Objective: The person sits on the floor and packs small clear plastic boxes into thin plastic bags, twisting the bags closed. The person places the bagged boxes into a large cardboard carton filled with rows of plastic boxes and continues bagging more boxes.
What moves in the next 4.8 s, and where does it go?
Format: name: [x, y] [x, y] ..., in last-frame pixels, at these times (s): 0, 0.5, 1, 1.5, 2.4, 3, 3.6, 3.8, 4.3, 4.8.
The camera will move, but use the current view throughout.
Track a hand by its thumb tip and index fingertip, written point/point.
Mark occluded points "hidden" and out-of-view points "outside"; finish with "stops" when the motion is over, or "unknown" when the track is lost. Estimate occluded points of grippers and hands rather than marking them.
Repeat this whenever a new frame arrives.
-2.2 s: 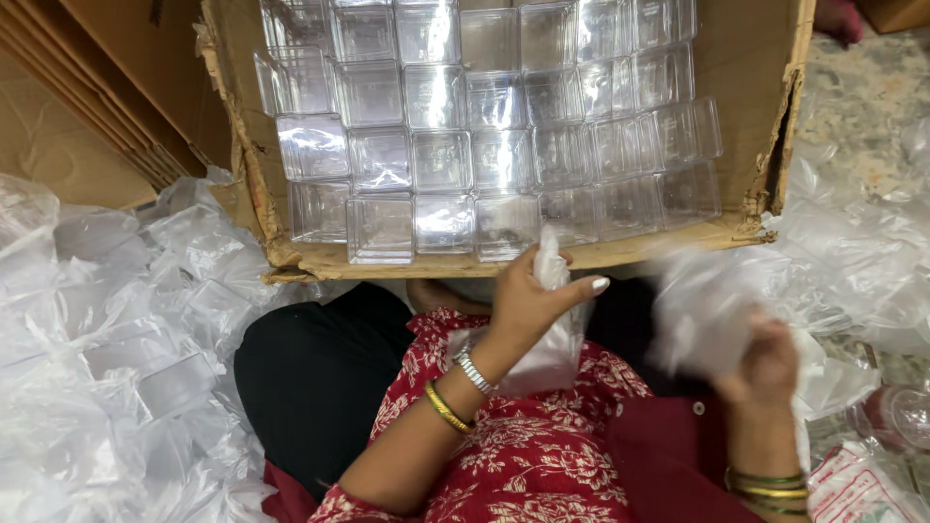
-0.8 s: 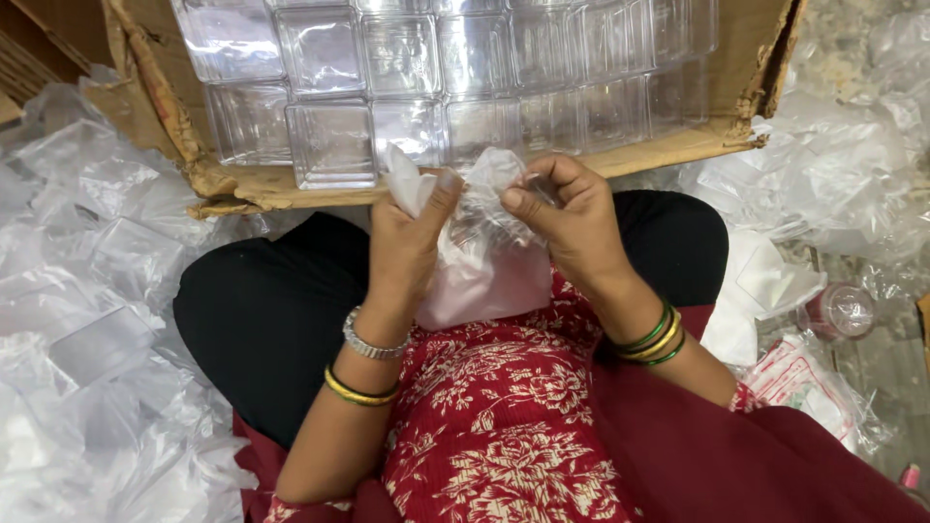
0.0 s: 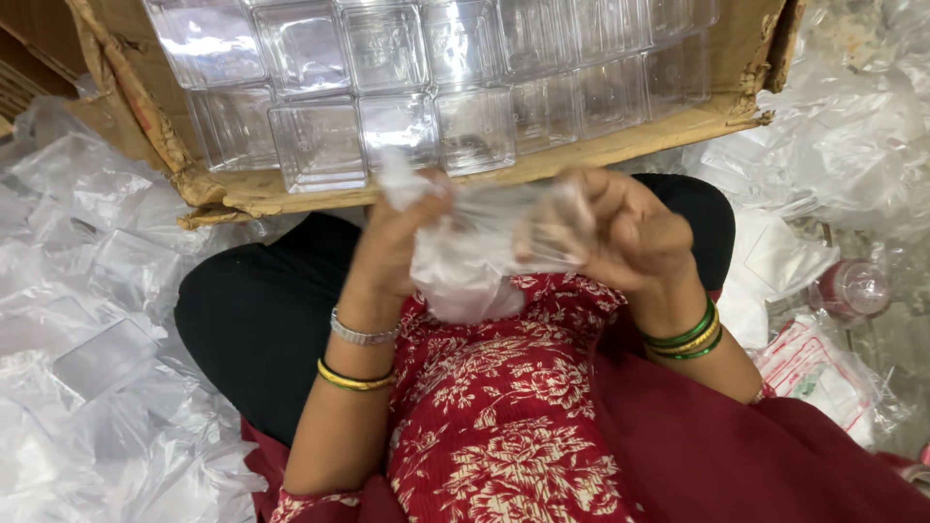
bunch of white plastic bags: [453, 269] [426, 276] [433, 213] [471, 245] [203, 307] [271, 259] [450, 233] [436, 244] [414, 253] [392, 192]
thin clear plastic bag: [509, 225] [481, 319] [460, 131] [513, 166] [841, 151] hidden hidden hidden hidden hidden
thin clear plastic bag: hidden hidden hidden hidden hidden hidden [467, 182] [460, 193] [441, 217] [436, 157]
left hand: [436, 185]/[439, 178] [465, 245]/[464, 220] [433, 135]/[432, 131] [490, 135]/[498, 126] [311, 154]/[258, 166] [398, 147]/[367, 145] [439, 184]/[426, 147] [443, 196]/[426, 184] [366, 169]/[381, 175] [369, 100]/[346, 92]
right hand: [615, 235]/[568, 221] [639, 371]/[597, 346] [504, 111]/[496, 87] [580, 118]/[553, 76] [851, 175]/[842, 170] [682, 125]/[684, 107] [492, 170]/[489, 161] [489, 191]/[482, 178] [471, 182]/[467, 202] [454, 103]/[460, 83]

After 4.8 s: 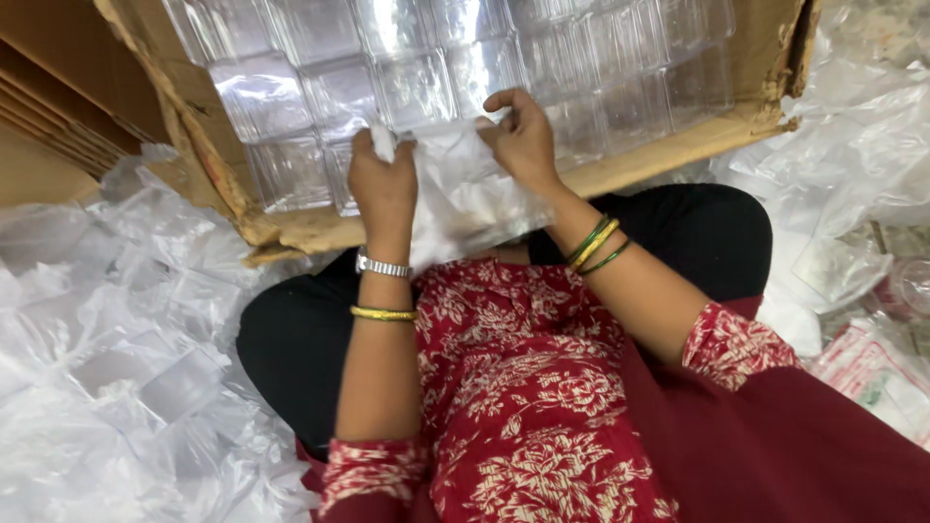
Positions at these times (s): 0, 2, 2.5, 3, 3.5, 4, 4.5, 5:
bunch of white plastic bags: [429, 218] [292, 308] [297, 299] [295, 302] [292, 297] [394, 262] [502, 324] [500, 335]
small clear plastic box: hidden hidden hidden hidden [562, 144] [580, 118] [513, 239] [503, 240]
left hand: [404, 136]/[383, 130] [361, 227]/[348, 213] [370, 224]/[360, 211] [366, 215]/[353, 205] [357, 203]/[344, 191] [389, 199]/[381, 195] [464, 223]/[499, 206] [467, 220]/[495, 205]

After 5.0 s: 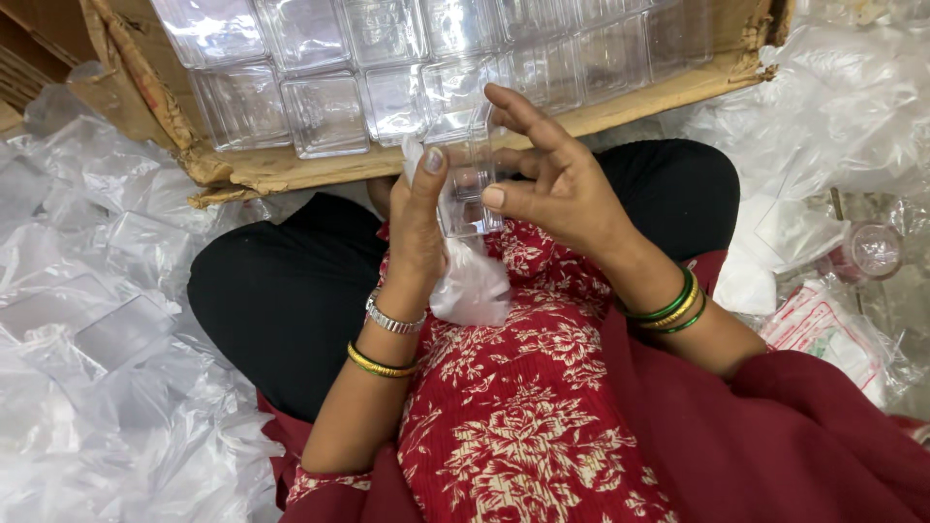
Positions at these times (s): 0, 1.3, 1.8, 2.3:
bunch of white plastic bags: [465, 283] [313, 193] [268, 221] [268, 224]
small clear plastic box: [469, 182] [553, 86] hidden hidden
left hand: [430, 157]/[464, 148] [279, 88]/[257, 87] [328, 130]/[305, 110] [320, 132]/[297, 101]
right hand: [490, 197]/[499, 86] [535, 111]/[570, 40] unknown

